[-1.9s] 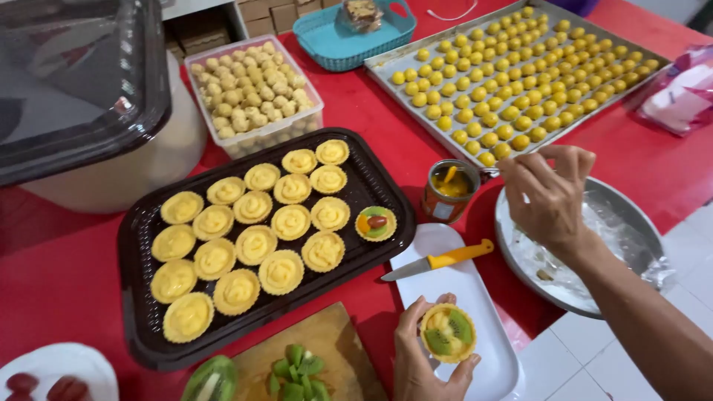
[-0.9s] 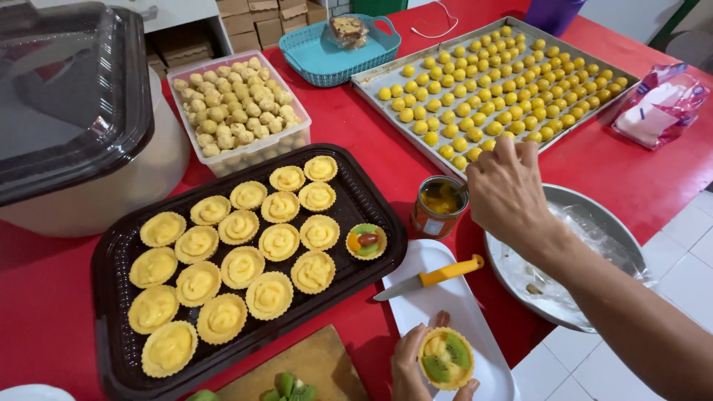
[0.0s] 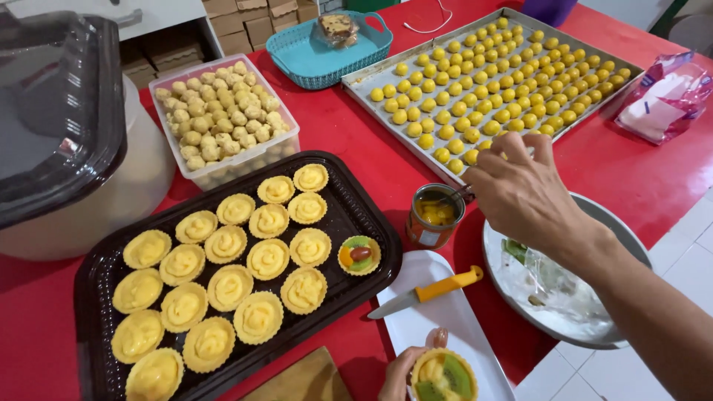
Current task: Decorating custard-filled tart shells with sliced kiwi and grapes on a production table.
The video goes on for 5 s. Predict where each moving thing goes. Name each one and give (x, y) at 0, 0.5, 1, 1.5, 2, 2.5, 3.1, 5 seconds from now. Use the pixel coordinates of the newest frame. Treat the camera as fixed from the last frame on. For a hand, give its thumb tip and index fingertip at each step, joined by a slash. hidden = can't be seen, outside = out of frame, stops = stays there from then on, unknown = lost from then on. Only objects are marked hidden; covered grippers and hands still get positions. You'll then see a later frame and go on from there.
custard tart with two kiwi pieces: (443, 380) (445, 376) (447, 372) (432, 371) (426, 361) (417, 350) (419, 352) hidden
right hand: (480, 179)/(489, 194) (452, 186)/(455, 187) (481, 173)/(478, 183) (479, 192)/(476, 193) (477, 198)/(470, 195) (470, 203)/(463, 198) (461, 194)/(457, 191) (449, 200)/(453, 193)

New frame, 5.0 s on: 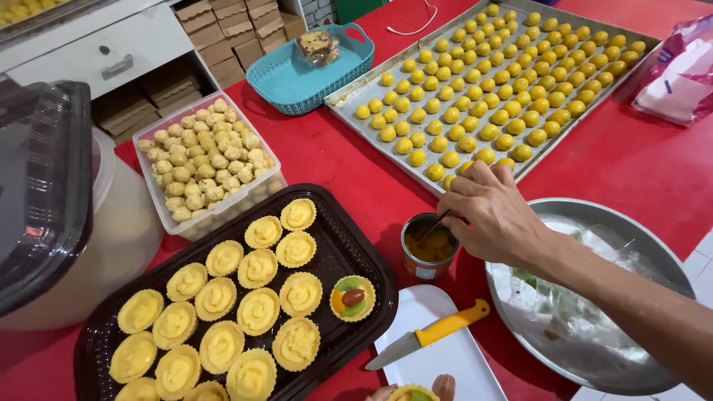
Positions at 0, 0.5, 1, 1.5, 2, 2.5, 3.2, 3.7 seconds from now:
metal tweezers: (436, 224) (436, 221) (443, 223) (445, 225) (465, 267) (450, 377) (470, 328) (468, 211)
mandarin orange segment: hidden hidden (412, 230) (412, 234) (424, 281) outside (422, 347) (430, 220)
right hand: (445, 224)/(449, 216) (450, 212)/(451, 212) (468, 210)/(462, 217) (465, 210)/(464, 218) (497, 257)/(493, 247) (480, 360)/(473, 361) (499, 316)/(494, 307) (491, 199)/(488, 201)

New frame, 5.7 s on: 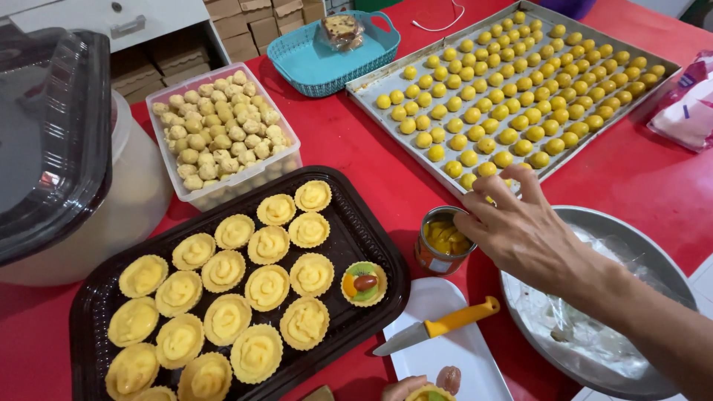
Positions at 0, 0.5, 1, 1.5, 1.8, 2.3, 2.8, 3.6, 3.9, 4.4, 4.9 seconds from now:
custard tart with two kiwi pieces: hidden hidden (422, 397) (413, 400) (412, 398) (406, 385) (398, 387) (398, 389) stops
metal tweezers: hidden (463, 216) (476, 219) (468, 228) (474, 238) outside outside outside outside outside (434, 361)
mandarin orange segment: hidden hidden (439, 223) (438, 222) (441, 225) (406, 371) (395, 385) (379, 397) (374, 400) (382, 390) (385, 388)
right hand: (473, 229)/(461, 213) (468, 211)/(465, 212) (499, 207)/(491, 207) (497, 218)/(491, 209) (498, 222)/(495, 220) (469, 349)/(457, 347) (455, 364)/(449, 369) (444, 378)/(438, 373) (451, 392)/(446, 387) outside/(437, 388) (477, 305)/(464, 307)

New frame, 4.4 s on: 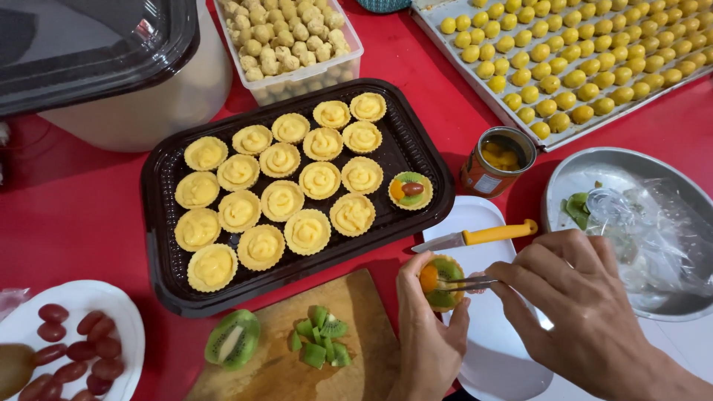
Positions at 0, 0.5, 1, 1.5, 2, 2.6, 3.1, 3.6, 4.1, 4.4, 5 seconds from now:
custard tart with two kiwi pieces: (441, 283) (440, 285) (434, 304) (434, 304) (434, 301) (442, 305) stops
metal tweezers: (470, 284) (527, 203) (516, 148) (527, 150) stops
mandarin orange segment: (428, 277) (426, 280) (421, 297) (419, 295) (421, 292) (428, 296) (429, 299) (429, 299) (428, 296) (431, 297) (425, 300)
red grape half: (476, 283) (476, 283) (476, 283) (480, 275) (486, 266) (466, 304) (452, 309) (450, 312) stops
left hand: (465, 298)/(432, 252) (464, 304)/(430, 256) (461, 323)/(425, 273) (460, 328)/(424, 271) (458, 325)/(426, 268) (465, 326)/(432, 268) (459, 329)/(434, 272) (458, 328)/(432, 270) (462, 322)/(434, 268) (458, 326)/(435, 269) (465, 331)/(429, 272)
right hand: (495, 283)/(490, 271) (544, 204)/(530, 204) (544, 128)/(514, 118) (477, 285)/(460, 275) (486, 280)/(471, 261) (467, 322)/(472, 296) (452, 327)/(455, 311) (459, 324)/(449, 303) (460, 320)/(450, 302) (458, 320)/(451, 304) (476, 315)/(473, 291)

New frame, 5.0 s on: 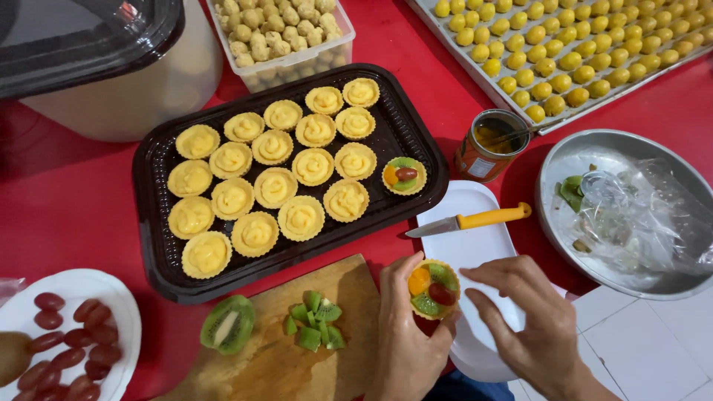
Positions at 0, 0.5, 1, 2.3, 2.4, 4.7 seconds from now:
custard tart with two kiwi pieces: (432, 290) (419, 265) (405, 141) (393, 137) (394, 138) (388, 145)
mandarin orange segment: (419, 281) (406, 253) (395, 131) (385, 143) (385, 144) (387, 134)
red grape half: (441, 294) (428, 271) (408, 142) (393, 138) (394, 139) (388, 148)
left hand: (458, 311)/(422, 254) (443, 296)/(396, 212) (417, 168)/(402, 96) (380, 159)/(401, 98) (379, 159)/(402, 98) outside
right hand: (468, 294)/(465, 271) (458, 251)/(431, 226) (421, 117)/(418, 113) (416, 120)/(420, 112) (418, 123)/(420, 112) (428, 210)/(419, 179)

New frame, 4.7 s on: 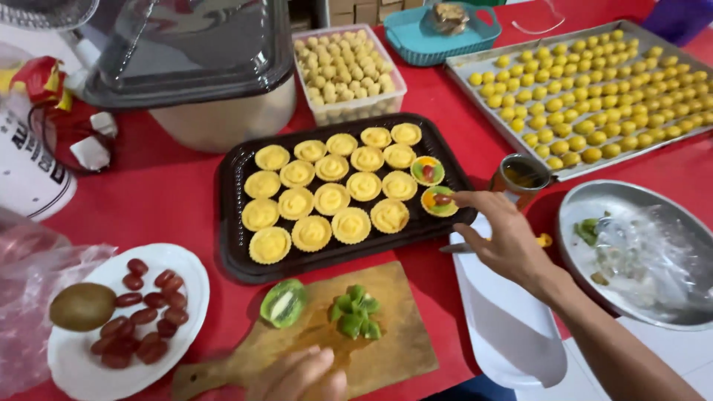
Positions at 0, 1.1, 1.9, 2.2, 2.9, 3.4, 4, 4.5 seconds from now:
left hand: (338, 398)/(342, 377) (326, 285)/(331, 263) (329, 286)/(332, 264) (327, 283)/(331, 261) (320, 280)/(328, 258) (318, 278)/(322, 258) (317, 270)/(322, 255) (314, 272)/(321, 254)
right hand: (457, 228)/(452, 200) (421, 149)/(422, 133) (441, 180)/(442, 173) (443, 155)/(435, 151) (419, 150)/(420, 145) (414, 141)/(412, 128) (420, 218)/(378, 188) (414, 215)/(369, 206)

